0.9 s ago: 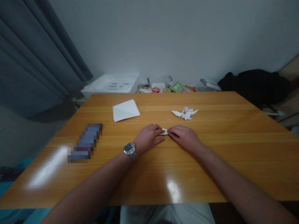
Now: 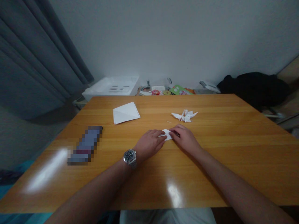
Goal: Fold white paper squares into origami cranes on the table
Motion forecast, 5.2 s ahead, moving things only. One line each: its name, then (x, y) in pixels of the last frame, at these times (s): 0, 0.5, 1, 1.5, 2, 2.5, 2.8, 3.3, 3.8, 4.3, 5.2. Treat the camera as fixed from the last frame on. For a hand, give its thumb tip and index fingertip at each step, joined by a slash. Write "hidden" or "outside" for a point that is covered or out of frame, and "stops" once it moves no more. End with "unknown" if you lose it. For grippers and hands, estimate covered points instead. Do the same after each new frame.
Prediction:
left hand: (165, 142)/(167, 139) (163, 142)/(166, 136) (165, 140)/(164, 138) (164, 137)/(163, 137) (164, 135)/(163, 137) (164, 138)/(164, 138) (163, 141)/(165, 137) (161, 144)/(164, 135) (161, 144)/(161, 137) (167, 146)/(165, 135) (159, 139)/(163, 135)
right hand: (170, 132)/(169, 133) (170, 138)/(166, 138) (168, 139)/(167, 140) (169, 138)/(168, 139) (169, 136)/(169, 138) (169, 138)/(169, 140) (168, 141)/(166, 139) (170, 140)/(165, 137) (174, 141)/(168, 140) (170, 144)/(164, 139) (169, 141)/(165, 139)

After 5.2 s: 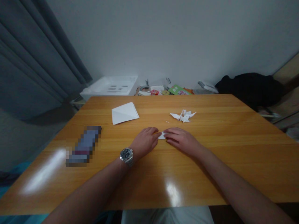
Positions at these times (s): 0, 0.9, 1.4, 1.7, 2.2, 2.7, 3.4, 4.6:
left hand: (158, 139)/(162, 135) (161, 140)/(161, 133) (160, 138)/(159, 134) (163, 141)/(162, 138) (163, 140)/(162, 138) (164, 140)/(163, 137) (162, 136)/(161, 139) (164, 144)/(165, 136)
right hand: (168, 141)/(164, 139) (165, 138)/(164, 138) (166, 138)/(164, 138) (166, 138)/(165, 138) (166, 140)/(164, 138) (166, 140)/(163, 139) (166, 136)/(165, 138) (166, 134)/(165, 135)

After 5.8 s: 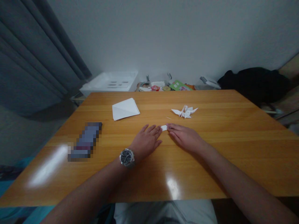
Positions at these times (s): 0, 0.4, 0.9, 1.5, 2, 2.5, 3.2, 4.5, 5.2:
left hand: (161, 141)/(162, 131) (160, 141)/(162, 131) (161, 141)/(163, 131) (163, 136)/(164, 133) (162, 133)/(163, 134) (162, 131)/(164, 131) (164, 133)/(164, 133) (157, 131)/(157, 133) (161, 132)/(161, 134)
right hand: (171, 134)/(166, 129) (173, 134)/(167, 128) (171, 133)/(166, 129) (168, 134)/(164, 134) (168, 133)/(165, 134) (168, 131)/(166, 132) (167, 133)/(167, 133) (172, 132)/(172, 132) (172, 133)/(172, 134)

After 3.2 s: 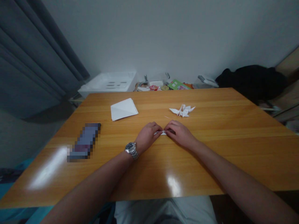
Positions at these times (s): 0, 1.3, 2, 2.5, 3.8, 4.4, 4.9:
left hand: (162, 132)/(162, 132) (156, 131)/(156, 132) (160, 132)/(160, 134) (162, 133)/(161, 135) (161, 134)/(161, 134) (160, 133)/(161, 133) (161, 136)/(162, 136)

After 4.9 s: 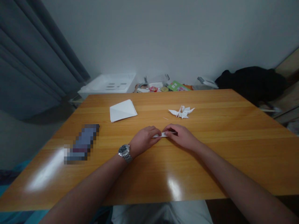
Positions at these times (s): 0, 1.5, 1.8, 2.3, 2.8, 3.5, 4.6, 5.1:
left hand: (160, 138)/(161, 137) (160, 135)/(160, 135) (160, 135)/(160, 135) (161, 135)/(160, 135) (163, 141)/(163, 136) (168, 146)/(167, 134) (168, 148)/(167, 134) (169, 149)/(168, 134)
right hand: (166, 133)/(165, 134) (165, 135)/(165, 136) (165, 136)/(165, 137) (166, 135)/(165, 137) (167, 135)/(165, 135) (170, 136)/(165, 128) (169, 134)/(165, 125) (167, 136)/(162, 125)

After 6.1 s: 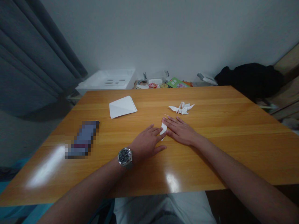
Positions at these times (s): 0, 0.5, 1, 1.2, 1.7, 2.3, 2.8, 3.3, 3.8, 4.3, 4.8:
left hand: (166, 147)/(167, 134) (164, 144)/(168, 134) (164, 143)/(168, 134) (164, 143)/(168, 133) (162, 136)/(163, 128) (160, 134)/(162, 126) (162, 133)/(164, 128) (161, 130)/(162, 130) (162, 129)/(162, 130) (161, 128)/(160, 127) (161, 128)/(161, 126)
right hand: (167, 132)/(161, 121) (167, 131)/(162, 120) (167, 130)/(163, 119) (168, 128)/(162, 119) (169, 130)/(162, 126) (166, 131)/(162, 130) (166, 130)/(162, 129) (166, 130)/(165, 131) (165, 129)/(164, 130) (165, 128)/(164, 127) (165, 127)/(163, 125)

